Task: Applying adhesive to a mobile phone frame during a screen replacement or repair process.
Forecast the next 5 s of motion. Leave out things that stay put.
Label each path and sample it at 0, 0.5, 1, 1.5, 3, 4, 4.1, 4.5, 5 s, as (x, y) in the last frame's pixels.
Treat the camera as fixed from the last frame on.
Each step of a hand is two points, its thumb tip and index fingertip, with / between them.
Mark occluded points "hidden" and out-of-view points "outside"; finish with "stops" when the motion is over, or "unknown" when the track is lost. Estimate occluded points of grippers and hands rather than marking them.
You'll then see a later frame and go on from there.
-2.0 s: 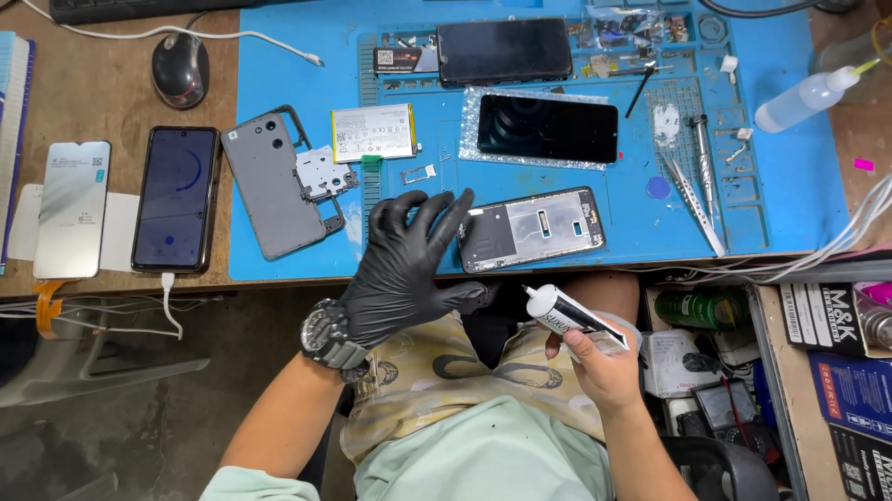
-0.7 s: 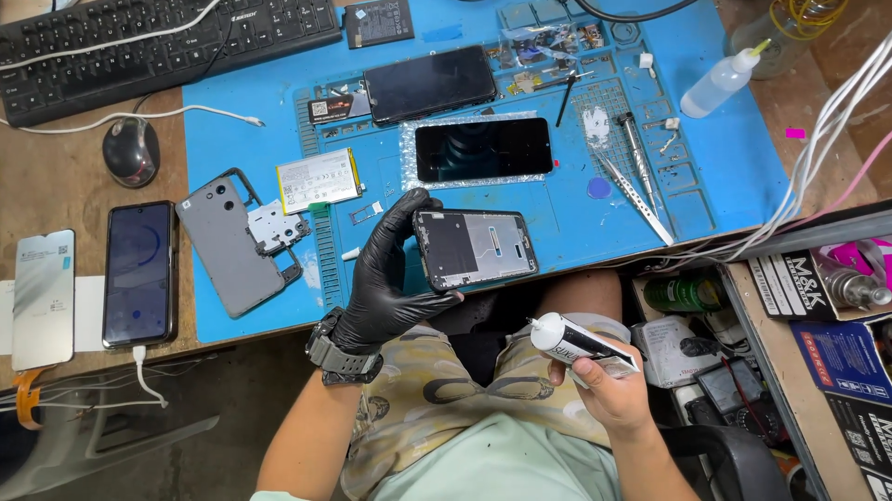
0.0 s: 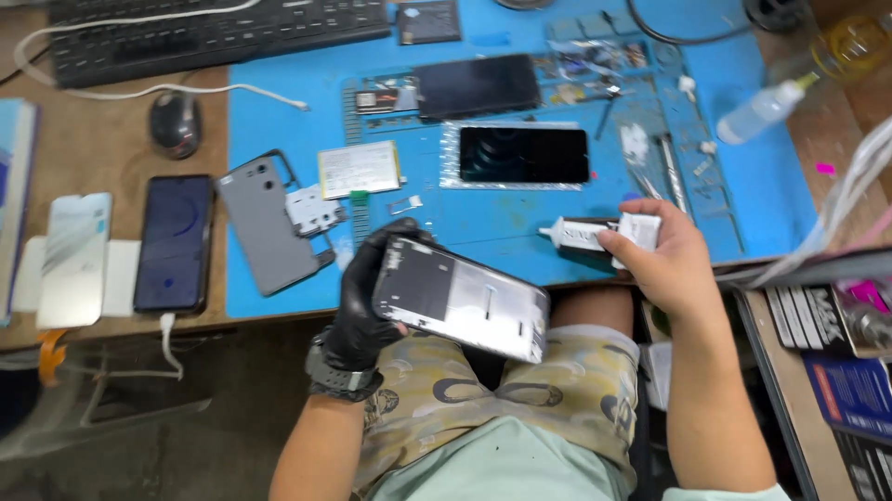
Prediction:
black and silver phone frame: (463, 299) (485, 369) (507, 367) (498, 365) (479, 358) (463, 324) (464, 322) (465, 323) (458, 292)
left hand: (415, 334)/(408, 223) (439, 395)/(468, 231) (479, 397)/(478, 242) (479, 395)/(479, 245) (464, 381)/(470, 240) (420, 369)/(428, 244) (423, 368)/(430, 245) (429, 366)/(433, 245) (416, 342)/(396, 221)
right hand: (603, 236)/(629, 209) (553, 277)/(549, 269) (500, 285)/(496, 285) (540, 264)/(528, 294) (533, 269)/(534, 307) (541, 287)/(530, 283) (530, 294)/(524, 289) (527, 283)/(527, 302) (509, 348)/(536, 237)

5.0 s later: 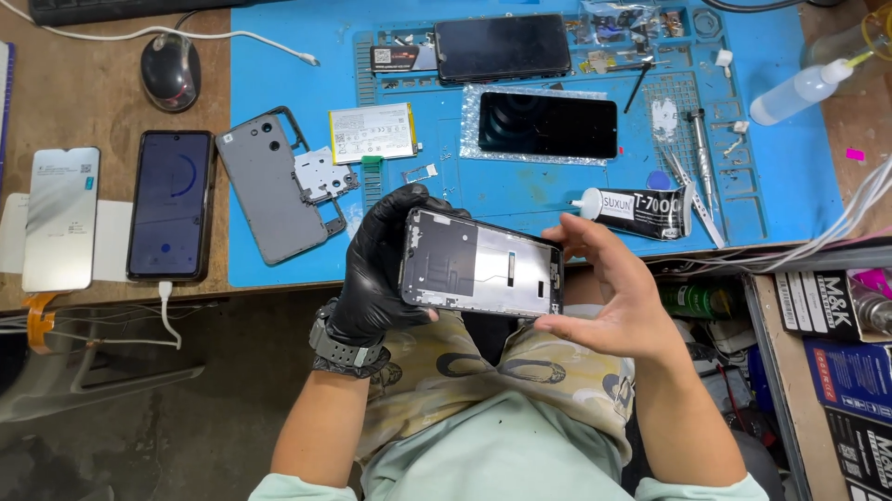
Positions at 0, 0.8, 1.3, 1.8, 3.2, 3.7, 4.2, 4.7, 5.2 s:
black and silver phone frame: (482, 269) (473, 262) (461, 266) (454, 234) (473, 233) stops
black and white glue tube: (633, 210) (633, 210) (627, 214) (637, 207) (524, 238) (522, 249) stops
left hand: (440, 319)/(421, 190) (431, 309)/(420, 189) (409, 322)/(413, 198) (440, 280)/(408, 178) (455, 291)/(431, 181) stops
right hand: (532, 328)/(568, 213) (688, 216)/(695, 191) (660, 216)/(681, 230) (695, 199)/(686, 176) (517, 252)/(514, 229) (516, 265)/(517, 241) stops

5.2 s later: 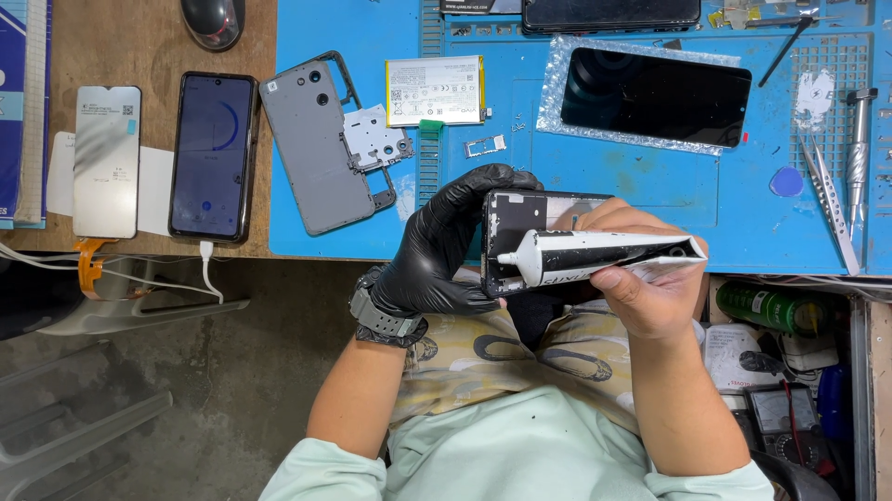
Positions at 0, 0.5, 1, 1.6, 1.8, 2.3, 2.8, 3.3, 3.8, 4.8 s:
black and white glue tube: (604, 256) (602, 258) (601, 262) (599, 260) (598, 262) (600, 262) (601, 266) (598, 270) stops

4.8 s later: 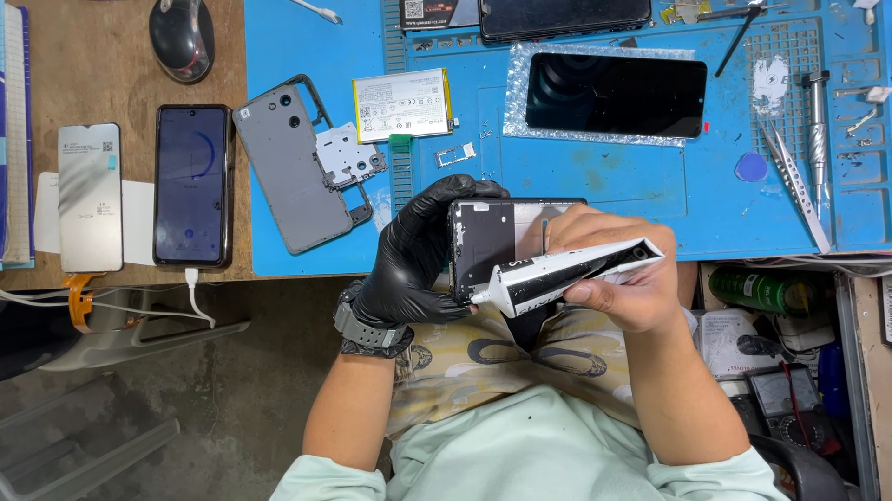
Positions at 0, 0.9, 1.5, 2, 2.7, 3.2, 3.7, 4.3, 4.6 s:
black and silver phone frame: (517, 250) (521, 356) (541, 316) (540, 313) stops
black and white glue tube: (569, 274) (619, 355) (623, 327) (616, 325) (614, 325) (613, 328) stops
left hand: (486, 316)/(473, 189) (444, 306)/(541, 220) (451, 285)/(502, 236) (455, 290)/(496, 241) (460, 298)/(490, 247) (463, 301)/(486, 250) (461, 305)/(477, 255) (465, 307)/(474, 260) (465, 306)/(473, 261)
right hand: (562, 292)/(556, 264) (614, 379)/(626, 333) (608, 343)/(635, 309) (600, 339)/(623, 308) (599, 343)/(618, 311) (598, 344)/(615, 313) (595, 346)/(614, 314) stops

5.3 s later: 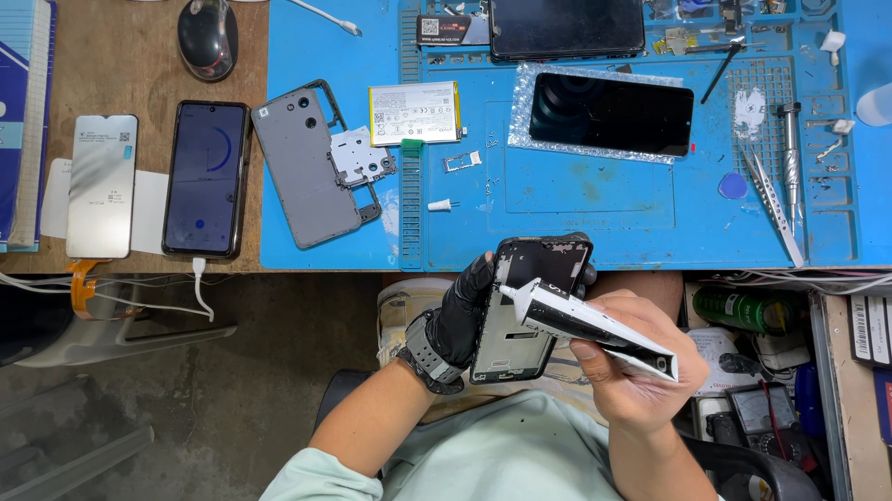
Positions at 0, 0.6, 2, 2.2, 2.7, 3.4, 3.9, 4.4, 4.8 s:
black and white glue tube: (592, 327) (590, 330) (583, 338) (581, 340) (579, 343) (573, 346) (569, 349) stops
left hand: (462, 309)/(464, 269) (461, 308)/(461, 272) (490, 293)/(488, 259) stops
right hand: (580, 345)/(596, 313) (576, 346)/(593, 315) (570, 353)/(585, 325) (570, 355)/(584, 326) (566, 357)/(580, 327) (562, 359)/(575, 332) (559, 363)/(571, 336) stops

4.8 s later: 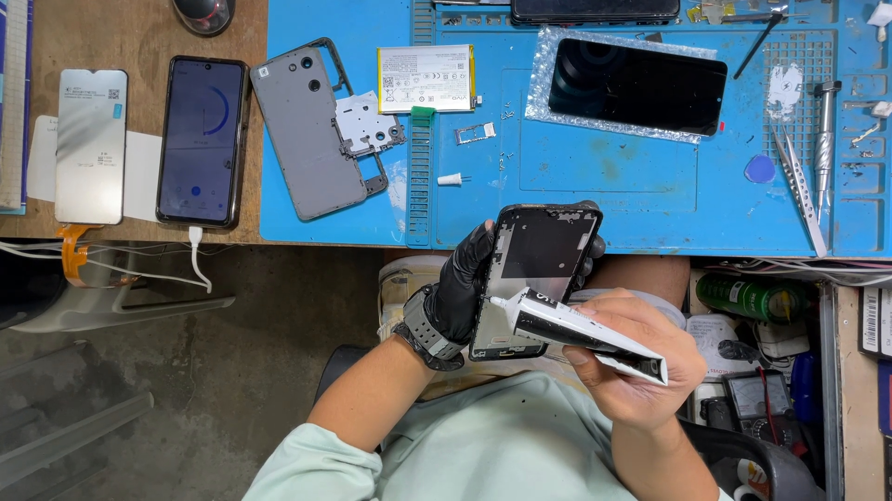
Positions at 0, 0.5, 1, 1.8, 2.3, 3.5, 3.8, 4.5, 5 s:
black and silver phone frame: (532, 281) (531, 278) (531, 279) (530, 277) (529, 274) (527, 272) (527, 271) stops
black and white glue tube: (583, 333) (579, 333) (580, 331) (575, 336) (571, 338) (564, 342) (564, 344) stops
left hand: (491, 263)/(492, 229) (486, 258)/(488, 226) (487, 260)/(487, 227) (488, 258)/(486, 223) (485, 253)/(485, 220) (481, 249)/(483, 215) (480, 249)/(482, 215) (480, 244)/(483, 211) (483, 216)/(558, 189)
right hand: (573, 348)/(584, 319) (568, 349)/(580, 319) (571, 347)/(581, 318) (567, 351)/(578, 323) (564, 353)/(575, 325) (559, 355)/(568, 328) (558, 355)/(566, 329) stops

